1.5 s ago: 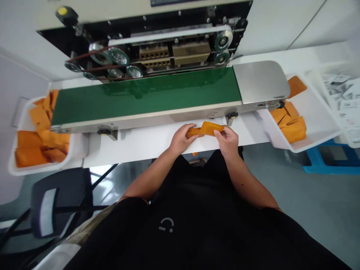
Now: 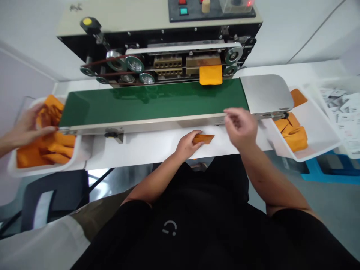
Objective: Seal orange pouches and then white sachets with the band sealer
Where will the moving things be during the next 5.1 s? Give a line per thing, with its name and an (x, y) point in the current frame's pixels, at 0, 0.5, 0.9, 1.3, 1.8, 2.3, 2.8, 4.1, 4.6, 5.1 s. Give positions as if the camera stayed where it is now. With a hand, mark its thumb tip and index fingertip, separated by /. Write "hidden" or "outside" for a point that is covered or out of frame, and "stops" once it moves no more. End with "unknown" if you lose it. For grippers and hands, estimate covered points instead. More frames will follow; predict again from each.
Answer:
orange pouch: hidden hidden hidden (212, 135) (262, 118) (261, 68) (231, 70) (160, 79) stops
orange pouch: hidden hidden hidden hidden hidden hidden hidden (216, 133) (262, 80) (243, 69)
right hand: (226, 116)/(223, 109) (203, 143)/(203, 141) (207, 142)/(207, 140) (219, 138)/(220, 139) (270, 123)/(273, 121) (270, 75)/(271, 66) (240, 69)/(239, 65) (219, 138)/(220, 138) (266, 86)/(270, 86) (250, 71)/(253, 72)

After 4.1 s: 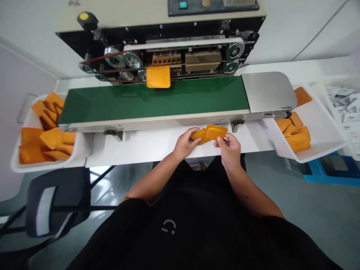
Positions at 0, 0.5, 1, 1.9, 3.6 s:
orange pouch: (215, 133) (263, 78) (244, 66) (192, 73) (192, 73)
orange pouch: hidden (203, 136) (200, 138) (201, 138) (221, 63)
right hand: (218, 138)/(219, 138) (267, 84)/(271, 84) (250, 69)/(254, 69) (207, 143)/(209, 143) (233, 71)/(235, 72)

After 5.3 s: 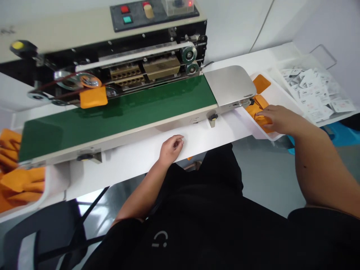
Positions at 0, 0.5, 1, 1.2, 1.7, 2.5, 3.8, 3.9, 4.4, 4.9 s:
thick stack of orange pouches: hidden hidden (288, 99) (210, 137) (187, 137) (186, 140) (189, 142) (189, 138) stops
left hand: (182, 142)/(182, 138) (182, 142)/(183, 140) (183, 143)/(184, 140) (188, 152)/(183, 137) (185, 144)/(185, 135) (188, 147)/(184, 133) (187, 149)/(183, 134) (188, 147)/(183, 132) (188, 145)/(182, 131) (187, 145)/(182, 135)

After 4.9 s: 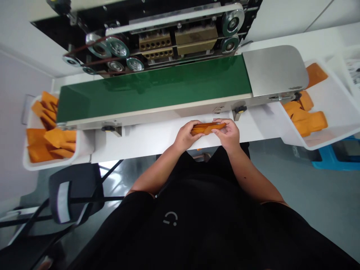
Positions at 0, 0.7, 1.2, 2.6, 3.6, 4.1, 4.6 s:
orange pouch: hidden (240, 107) hidden (163, 61) stops
orange pouch: hidden hidden hidden hidden (218, 127) (254, 49) (230, 46)
right hand: (212, 130)/(219, 126) (238, 115)/(240, 106) unknown

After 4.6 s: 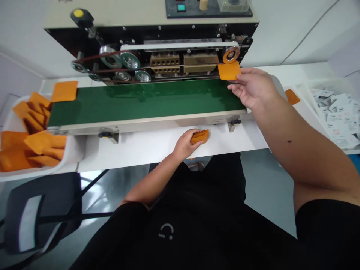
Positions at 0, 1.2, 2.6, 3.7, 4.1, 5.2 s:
orange pouch: (229, 70) (163, 76) (163, 76) hidden hidden hidden
orange pouch: hidden hidden (258, 81) (76, 90) stops
right hand: (236, 76)/(238, 71) (208, 139)/(209, 138) (256, 88)/(262, 86) (221, 133)/(221, 129) (200, 147)/(204, 135) (252, 117)/(249, 118)

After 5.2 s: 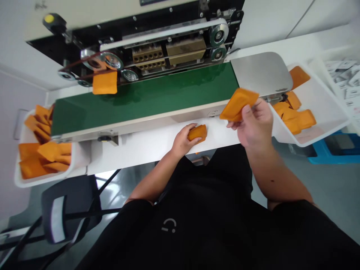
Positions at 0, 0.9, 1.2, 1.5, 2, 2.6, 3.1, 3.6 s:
orange pouch: (239, 105) (236, 53) (228, 52) (206, 59) stops
orange pouch: hidden hidden hidden hidden hidden hidden (209, 128) (218, 131)
right hand: (244, 105)/(244, 106) (245, 54)/(246, 50) (236, 54)/(236, 50) (235, 59)/(237, 58) (200, 139)/(202, 129) (208, 132)/(209, 131) (214, 132)/(213, 130) (227, 127)/(224, 130)

